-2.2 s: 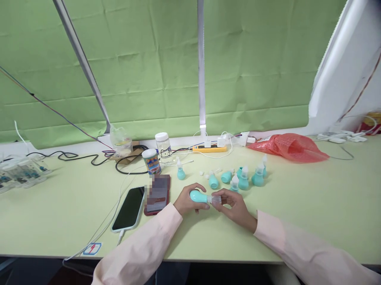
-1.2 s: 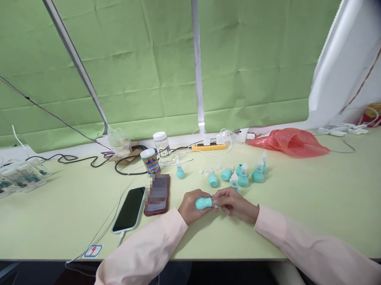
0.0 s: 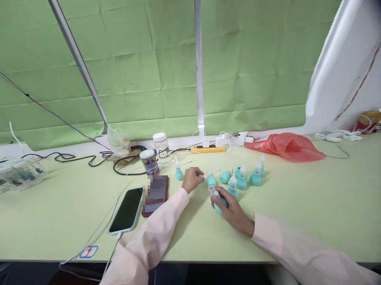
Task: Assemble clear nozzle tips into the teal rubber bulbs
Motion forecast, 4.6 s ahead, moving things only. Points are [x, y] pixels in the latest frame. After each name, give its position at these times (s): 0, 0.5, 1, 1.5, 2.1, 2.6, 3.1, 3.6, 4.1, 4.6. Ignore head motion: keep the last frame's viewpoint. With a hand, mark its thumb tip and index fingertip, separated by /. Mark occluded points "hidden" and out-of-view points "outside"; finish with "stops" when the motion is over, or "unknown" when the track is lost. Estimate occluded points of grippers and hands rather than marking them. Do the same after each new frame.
teal rubber bulb: [218, 204] [222, 202] [222, 205] [222, 203] [179, 183] [174, 185] stops
left hand: [203, 178]/[203, 175] [203, 189]/[204, 186] [204, 191]/[202, 192] [205, 191]/[202, 192] [182, 169]/[182, 166] [193, 182]/[198, 179] [205, 196]/[207, 195] [209, 184]/[211, 184] [216, 172]/[220, 171] [216, 173]/[219, 171]
right hand: [214, 198]/[210, 193] [212, 201]/[210, 195] [213, 203]/[210, 196] [212, 201]/[209, 196] [211, 205]/[205, 193] [210, 214]/[204, 203] [210, 206]/[205, 194] [214, 198]/[209, 197] [214, 205]/[208, 204] [215, 204]/[209, 204]

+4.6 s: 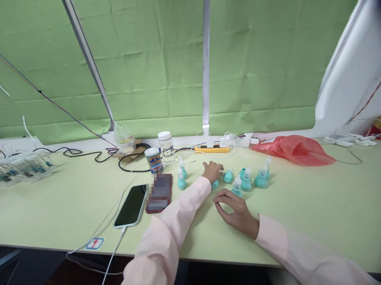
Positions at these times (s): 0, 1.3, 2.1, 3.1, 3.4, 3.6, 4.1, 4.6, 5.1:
teal rubber bulb: [242, 173] [242, 173] [242, 173] [242, 173] [242, 173] [242, 173] [242, 173] [243, 174] [216, 157]
teal bulb with clear nozzle: [246, 183] [246, 183] [246, 183] [246, 183] [246, 183] [246, 183] [246, 183] [252, 183] [281, 201]
clear nozzle collar: hidden [211, 197] [214, 196] [214, 199] [215, 198] [216, 198] [216, 208] [218, 209] [216, 203]
left hand: [220, 174]/[223, 172] [214, 199]/[217, 199] [214, 201]/[218, 194] [213, 198]/[214, 195] [213, 200]/[213, 195] [213, 199]/[214, 195] [219, 171]/[221, 168] [246, 177]/[248, 169] [214, 156]/[213, 150]
right hand: [219, 204]/[213, 204] [220, 202]/[215, 201] [221, 201]/[218, 196] [216, 202]/[214, 198] [216, 202]/[214, 195] [217, 202]/[215, 196] [218, 211]/[216, 205] [220, 214]/[218, 208] [218, 207]/[216, 201]

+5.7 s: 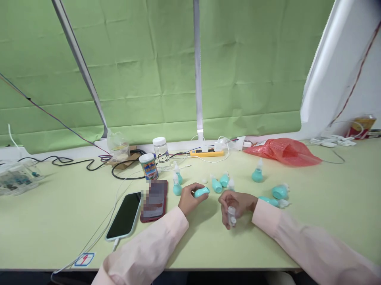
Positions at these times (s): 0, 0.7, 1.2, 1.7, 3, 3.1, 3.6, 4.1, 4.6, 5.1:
teal rubber bulb: [201, 192] [199, 202] [200, 207] [203, 210] [210, 211] [212, 219] [216, 212] [217, 209] stops
clear nozzle collar: [232, 215] [215, 205] [212, 209] [215, 213] [219, 207] [215, 210] [211, 201] [209, 205] stops
clear nozzle tip: [205, 180] [205, 180] [205, 180] [205, 180] hidden hidden hidden [201, 200] [200, 203] [203, 201]
left hand: [208, 194]/[206, 189] [207, 208]/[207, 203] [208, 216]/[207, 210] [213, 223]/[209, 212] [205, 185]/[209, 178] [205, 183]/[209, 175] [203, 193]/[203, 185] [199, 201]/[202, 198] [204, 202]/[204, 203] [208, 200]/[208, 201]
right hand: [240, 219]/[229, 212] [213, 210]/[216, 206] [215, 214]/[210, 214] [213, 218]/[214, 215] [214, 211]/[213, 206] [213, 213]/[212, 211] [210, 211]/[210, 207] [211, 210]/[214, 214] [211, 212]/[213, 216] [210, 212]/[211, 214]

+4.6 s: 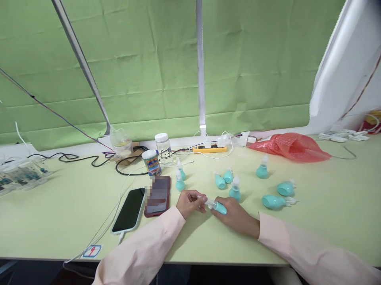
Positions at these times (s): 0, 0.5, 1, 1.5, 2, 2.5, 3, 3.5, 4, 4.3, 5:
teal rubber bulb: [220, 208] [222, 206] [220, 166] [202, 160] [202, 162] stops
teal bulb with clear nozzle: [182, 173] [182, 173] [182, 173] [182, 173] [182, 173] [182, 173] [183, 175] [193, 165] stops
teal bulb with clear nozzle: [228, 177] [228, 177] [228, 177] [228, 177] [228, 177] [228, 177] [228, 177] [232, 180] [235, 184] [232, 175] [219, 162]
teal bulb with clear nozzle: [235, 192] [235, 192] [235, 192] [235, 192] [227, 162] [212, 164] stops
clear nozzle collar: [211, 204] [213, 203] [213, 155] hidden hidden hidden hidden hidden hidden hidden hidden
clear nozzle tip: [204, 199] [207, 198] [209, 149] hidden hidden hidden hidden hidden hidden hidden hidden
left hand: [208, 199]/[208, 200] [211, 196]/[212, 197] [215, 154]/[213, 148] [204, 156]/[202, 150] [205, 153]/[204, 143] [189, 162]/[181, 154] [186, 165]/[184, 162] [197, 154]/[195, 151] [195, 159]/[196, 153] [194, 157]/[197, 151] [197, 153]/[192, 147]
right hand: [214, 209]/[217, 213] [213, 208]/[214, 210] [226, 190]/[231, 168] [232, 181]/[236, 170] [230, 158]/[235, 161] [212, 159]/[214, 159] [225, 168]/[230, 169] [217, 178]/[220, 174] [229, 182]/[227, 176] [226, 169]/[227, 168] [220, 159]/[221, 157]

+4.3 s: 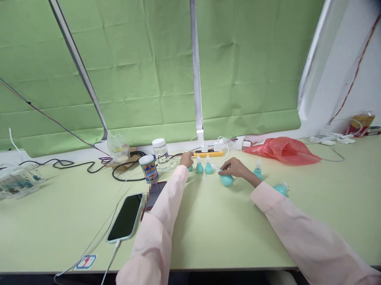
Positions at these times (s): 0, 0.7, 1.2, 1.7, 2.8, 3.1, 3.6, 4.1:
teal rubber bulb: [177, 191] [177, 191] [177, 191] [183, 172] [187, 176] stops
teal bulb with clear nozzle: [215, 186] [215, 186] [215, 186] [216, 185] [215, 189] [214, 189] [201, 176] [191, 174]
teal bulb with clear nozzle: [226, 179] [215, 166] stops
left hand: [191, 162]/[193, 156] [193, 158]/[189, 152] [190, 171]/[180, 158] [186, 169]/[184, 167] [190, 170]/[188, 168] [190, 170]/[188, 168] [190, 174]/[188, 169] [187, 174]/[186, 168]
right hand: [221, 173]/[222, 172] [216, 163]/[217, 162] [216, 165]/[219, 162] [212, 177]/[218, 175] [211, 183]/[217, 183] [210, 182]/[217, 183] [204, 171]/[206, 173] [201, 173]/[200, 168]

